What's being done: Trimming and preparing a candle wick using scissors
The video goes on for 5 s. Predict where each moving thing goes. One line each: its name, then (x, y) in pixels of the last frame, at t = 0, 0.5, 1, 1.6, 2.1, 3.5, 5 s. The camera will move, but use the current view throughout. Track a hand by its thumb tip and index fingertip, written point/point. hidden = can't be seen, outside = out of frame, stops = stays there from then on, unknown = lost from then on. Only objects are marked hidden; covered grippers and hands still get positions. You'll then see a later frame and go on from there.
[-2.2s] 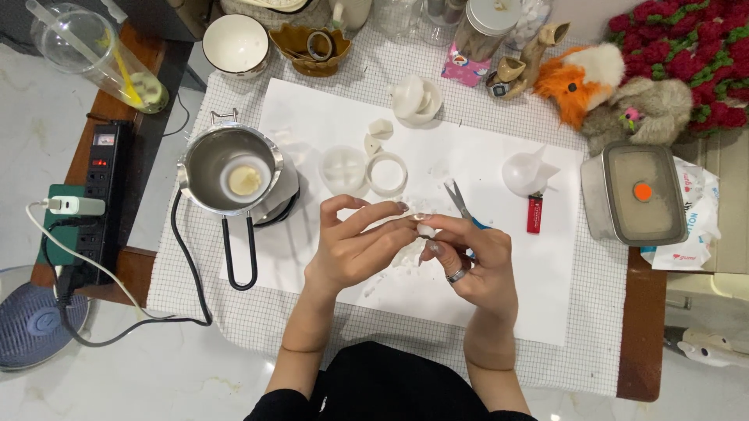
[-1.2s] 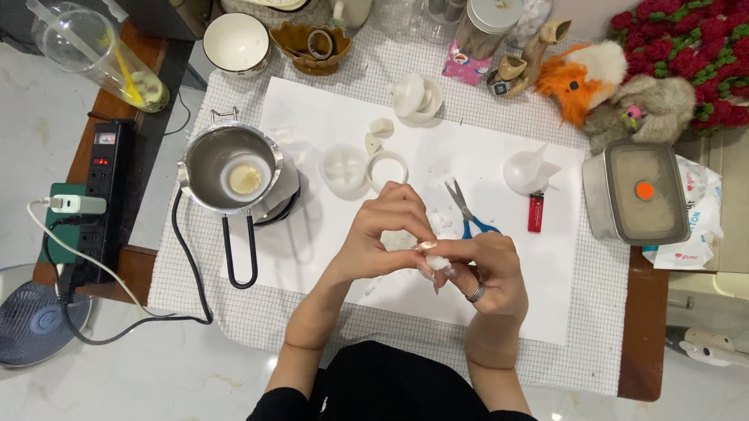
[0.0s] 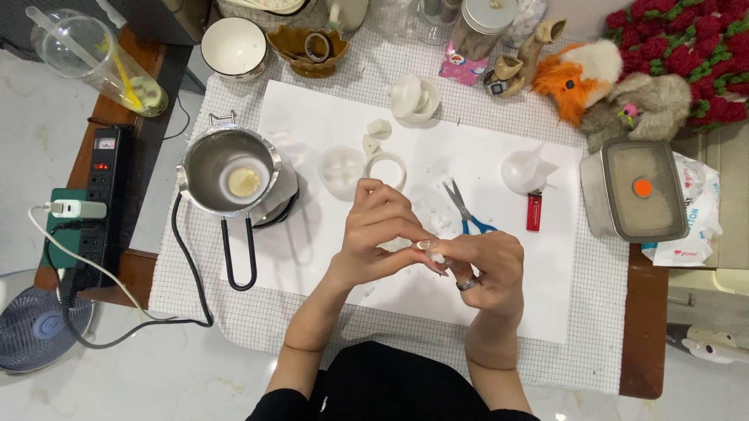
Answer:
small white wax piece: (435, 255) (411, 235) hidden hidden (429, 257) (416, 239) (427, 222)
thin metal carving tool: hidden hidden (455, 240) (445, 266) (455, 274) hidden (422, 276)
left hand: (443, 261)/(432, 245) (422, 243)/(424, 227) (396, 221)/(417, 218) (419, 274)/(430, 250) (430, 269)/(433, 251) (404, 229)/(426, 222) (419, 221)/(436, 217)
right hand: (449, 253)/(432, 252) (467, 239)/(459, 213) (460, 244)/(447, 211) (437, 261)/(441, 232) (433, 271)/(439, 229) (417, 248)/(467, 202) outside

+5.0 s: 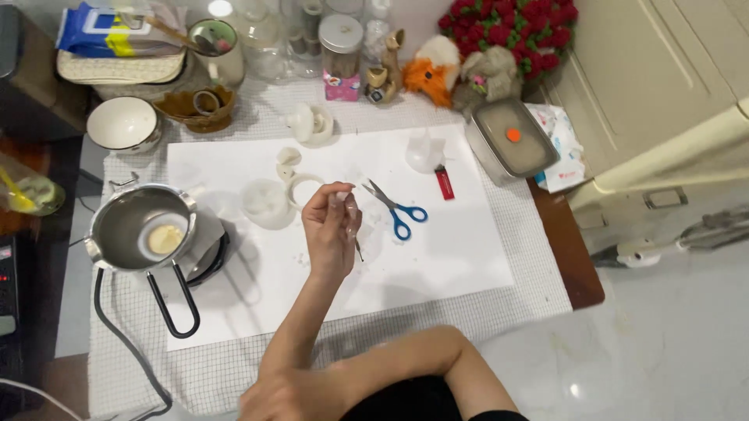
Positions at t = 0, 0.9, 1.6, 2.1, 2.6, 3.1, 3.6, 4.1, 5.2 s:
small white wax piece: (343, 196) (285, 190) (318, 191) (335, 203) (336, 198) (334, 208) (326, 203) (322, 193) (313, 173)
thin metal carving tool: (357, 246) (349, 197) (356, 191) (358, 205) (357, 200) (359, 208) (348, 202) (344, 194) (359, 190)
left hand: (335, 197)/(350, 191) (276, 198)/(296, 183) (324, 193)/(322, 184) (350, 210)/(342, 187) (353, 201)/(340, 185) (348, 205)/(338, 199) (343, 200)/(333, 194) (334, 185)/(326, 183) (318, 170)/(314, 160)
right hand: outside (338, 210)/(343, 201) (363, 193)/(352, 186) (356, 205)/(355, 202) (357, 200)/(354, 198) (359, 205)/(353, 202) (349, 195)/(345, 193) (344, 189)/(341, 185) (356, 192)/(353, 181)

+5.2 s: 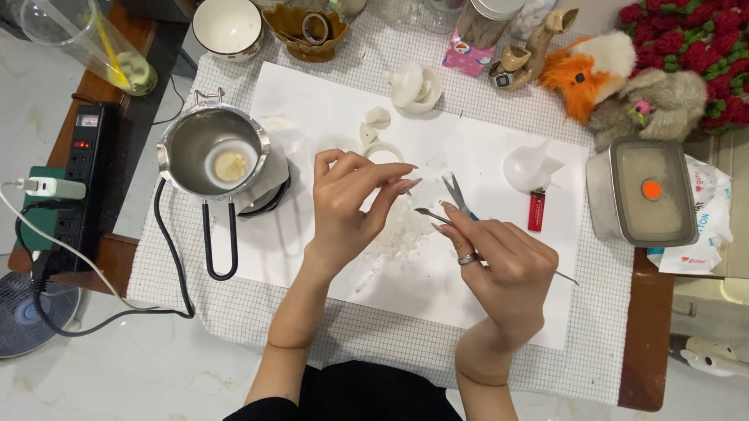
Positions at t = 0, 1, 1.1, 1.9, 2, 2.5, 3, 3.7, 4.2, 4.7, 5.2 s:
small white wax piece: (404, 182) (405, 210) (408, 212) (426, 242) (427, 241) (430, 230) (437, 241) (436, 245) (418, 238) (414, 232) (410, 231)
thin metal carving tool: (448, 222) (461, 225) (463, 228) (449, 248) (449, 246) (452, 239) (456, 248) (450, 248) (439, 242) (435, 236) (431, 234)
left hand: (411, 180)/(412, 169) (421, 220)/(416, 190) (424, 224)/(422, 201) (434, 248)/(436, 232) (438, 249)/(438, 233) (444, 242)/(446, 225) (447, 248)/(446, 232) (451, 261)/(451, 244) (431, 259)/(428, 231) (428, 253)/(427, 225) (424, 252)/(423, 224)
right hand: (444, 223)/(447, 209) (462, 227)/(462, 216) (466, 230)/(463, 219) (474, 234)/(448, 233) (459, 238)/(450, 233) (458, 231)/(454, 224) (461, 241)/(458, 235) (459, 241)/(453, 230) (444, 240)/(440, 231) (437, 235)/(434, 223) (431, 227)/(429, 217)

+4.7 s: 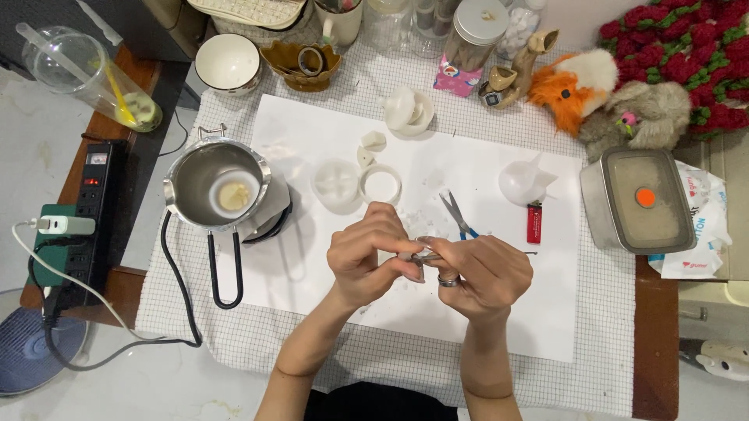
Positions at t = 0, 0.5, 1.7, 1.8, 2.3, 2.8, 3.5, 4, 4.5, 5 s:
small white wax piece: (408, 255) (405, 255) hidden hidden (429, 254) (408, 224) (394, 228) (406, 268) (410, 283) (420, 279)
thin metal carving tool: (429, 257) (425, 255) (428, 247) (427, 247) (440, 251) (457, 226) (474, 231) (440, 277) (432, 288) (437, 285)
left hand: (422, 275)/(420, 248) (419, 275)/(417, 247) (406, 257)/(426, 240) (404, 259)/(428, 242) (428, 255)/(435, 244) (406, 226)/(412, 221) (404, 230)/(407, 222) (422, 282)/(414, 264) (420, 293)/(417, 274) (426, 286)/(420, 276)
right hand: (431, 257)/(428, 245) (425, 249)/(423, 239) (426, 236)/(424, 235) (428, 240)/(426, 241) (439, 246)/(437, 246) (459, 231)/(459, 222) (474, 234)/(473, 213) (447, 276)/(448, 272) (437, 284)/(439, 285) (450, 275)/(447, 280)

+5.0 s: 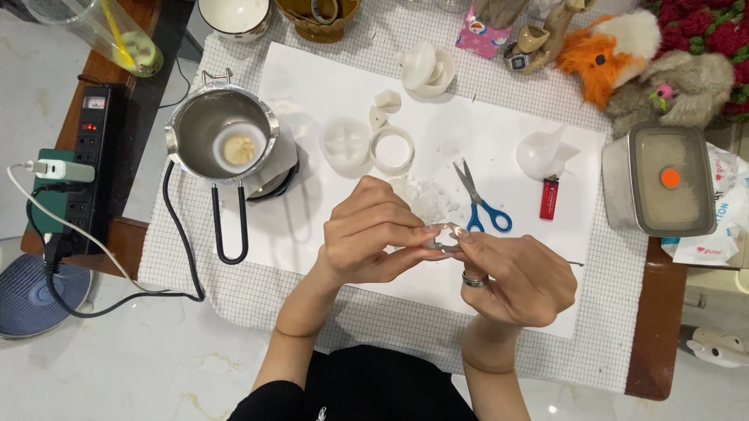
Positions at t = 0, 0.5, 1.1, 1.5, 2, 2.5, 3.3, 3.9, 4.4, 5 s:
small white wax piece: (439, 239) (441, 228) (432, 219) (430, 214) (436, 228) (444, 240) (439, 236) (441, 236) (431, 229) (442, 247)
thin metal carving tool: (453, 248) (451, 234) (450, 219) (448, 222) (451, 233) (454, 221) (452, 233) (450, 243) (473, 211) (453, 252)
left hand: (445, 247)/(439, 236) (441, 231)/(438, 227) (434, 219)/(441, 207) (431, 219)/(443, 207) (438, 240)/(441, 224) (437, 253)/(447, 237) (436, 240)/(449, 229) (439, 243)/(440, 228) (437, 257)/(428, 225) (449, 264)/(441, 239)
right hand: (468, 239)/(464, 244) (465, 228)/(463, 232) (456, 219)/(457, 221) (456, 223)/(447, 225) (452, 228)/(456, 230) (453, 229)/(457, 237) (441, 240)/(434, 229) (457, 236)/(457, 233) (478, 219)/(479, 213) (462, 245)/(460, 244)

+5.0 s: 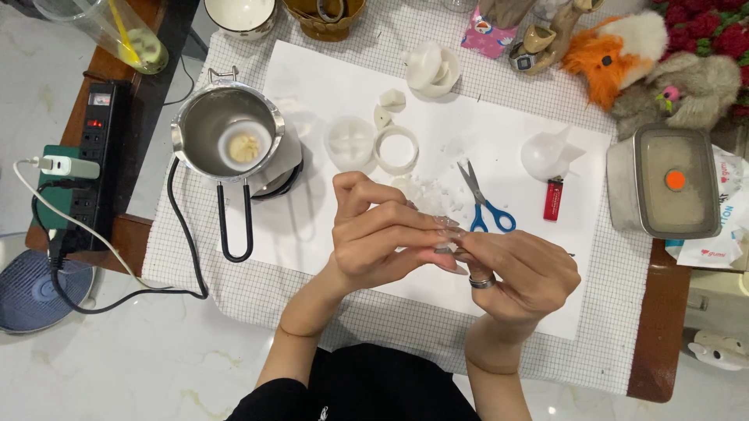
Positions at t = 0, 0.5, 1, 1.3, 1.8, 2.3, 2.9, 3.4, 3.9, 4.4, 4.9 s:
small white wax piece: (447, 246) (443, 231) (438, 215) (433, 210) (442, 220) (444, 235) (447, 239) (446, 233) (442, 217) (450, 216) (461, 215)
thin metal carving tool: (458, 250) (453, 239) (450, 227) (448, 220) (449, 210) hidden hidden hidden hidden (478, 238) (477, 235)
left hand: (454, 263)/(447, 237) (447, 241)/(437, 232) (428, 210)/(447, 211) (424, 205)/(434, 202) (426, 222)/(440, 215) (427, 236)/(445, 230) (442, 246)/(448, 232) (447, 236)/(448, 224) (450, 217)/(452, 208) (453, 217)/(447, 200) (446, 208)/(454, 206)
right hand: (467, 244)/(464, 243) (453, 231)/(451, 228) (446, 219)/(440, 229) (453, 217)/(450, 214) (450, 219)/(450, 218) (448, 224)/(447, 233) (463, 222)/(445, 240) (461, 217)/(445, 249) (445, 208)/(446, 236) (459, 218)/(466, 178) (461, 226)/(455, 192)

